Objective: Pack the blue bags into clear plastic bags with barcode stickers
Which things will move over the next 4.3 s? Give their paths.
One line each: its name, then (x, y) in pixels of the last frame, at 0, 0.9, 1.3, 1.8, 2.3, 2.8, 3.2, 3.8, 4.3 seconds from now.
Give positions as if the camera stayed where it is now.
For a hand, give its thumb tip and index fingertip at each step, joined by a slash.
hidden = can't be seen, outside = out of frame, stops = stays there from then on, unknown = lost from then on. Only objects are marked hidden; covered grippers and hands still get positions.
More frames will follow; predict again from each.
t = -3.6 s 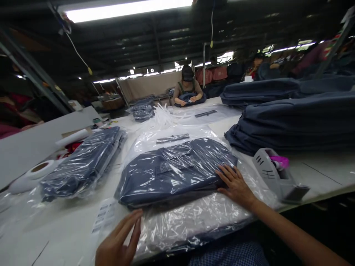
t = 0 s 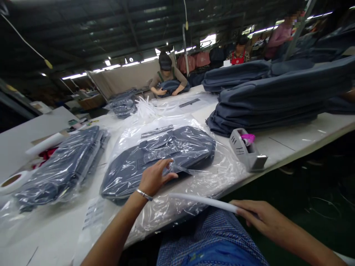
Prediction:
blue bag in clear plastic bag: (160, 163) (159, 158) (158, 160) (157, 164) (156, 164) (161, 161) (167, 158) (171, 157) (163, 159)
white foam strip: (214, 202) (193, 164) (194, 161) hidden hidden hidden hidden hidden hidden
left hand: (175, 173)/(172, 162) (158, 167)/(164, 153) (160, 169)/(164, 155) (164, 179)/(164, 170) (164, 181)/(166, 171) (164, 193)/(169, 175) (131, 210)/(139, 194) (116, 233)/(121, 224) (129, 190)/(126, 178)
right hand: (238, 211)/(226, 206) (158, 179)/(158, 179) (164, 175)/(157, 172) (179, 183)/(171, 179) (190, 177)/(185, 175) (183, 165)/(179, 155) (188, 167)/(186, 156) (188, 169)/(186, 157) (198, 162)/(196, 149)

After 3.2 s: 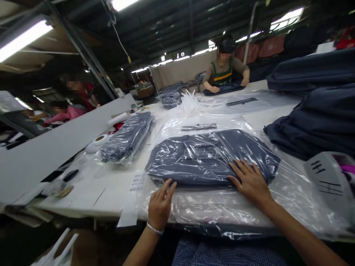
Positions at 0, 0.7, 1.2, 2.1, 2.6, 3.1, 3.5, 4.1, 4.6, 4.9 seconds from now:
blue bag in clear plastic bag: (210, 158) (213, 159) (204, 158) (188, 160) (192, 161) (196, 161) (197, 159) (213, 159) stops
left hand: (167, 195)/(175, 183) (156, 210)/(160, 204) (166, 175)/(166, 163) unknown
right hand: (231, 176)/(230, 163) (231, 178)/(230, 164) (247, 176)/(246, 159) (280, 185)/(271, 169) (267, 239)/(257, 215) (263, 199)/(254, 192) (235, 161)/(234, 162) stops

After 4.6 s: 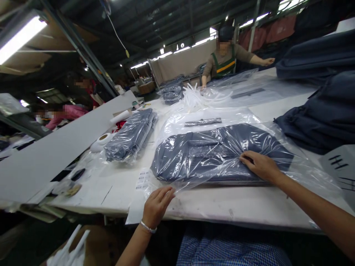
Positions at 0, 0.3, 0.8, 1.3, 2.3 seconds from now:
left hand: (171, 197)/(175, 191) (167, 202)/(170, 198) (159, 172)/(159, 172) (159, 165)/(157, 167) (158, 158)/(154, 164)

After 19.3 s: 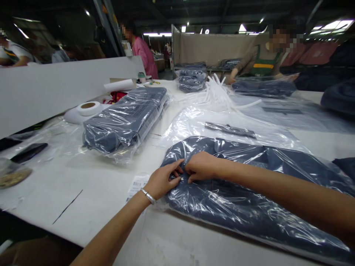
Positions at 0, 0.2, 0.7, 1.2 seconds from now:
blue bag in clear plastic bag: (255, 191) (258, 193) (266, 191) (266, 190)
left hand: (179, 178)/(185, 160) (179, 178)/(185, 160) (180, 173)/(183, 162) (198, 191)/(200, 177)
right hand: (190, 182)/(192, 176) (189, 180)/(194, 171) (220, 195)/(221, 199) (294, 257)/(265, 242)

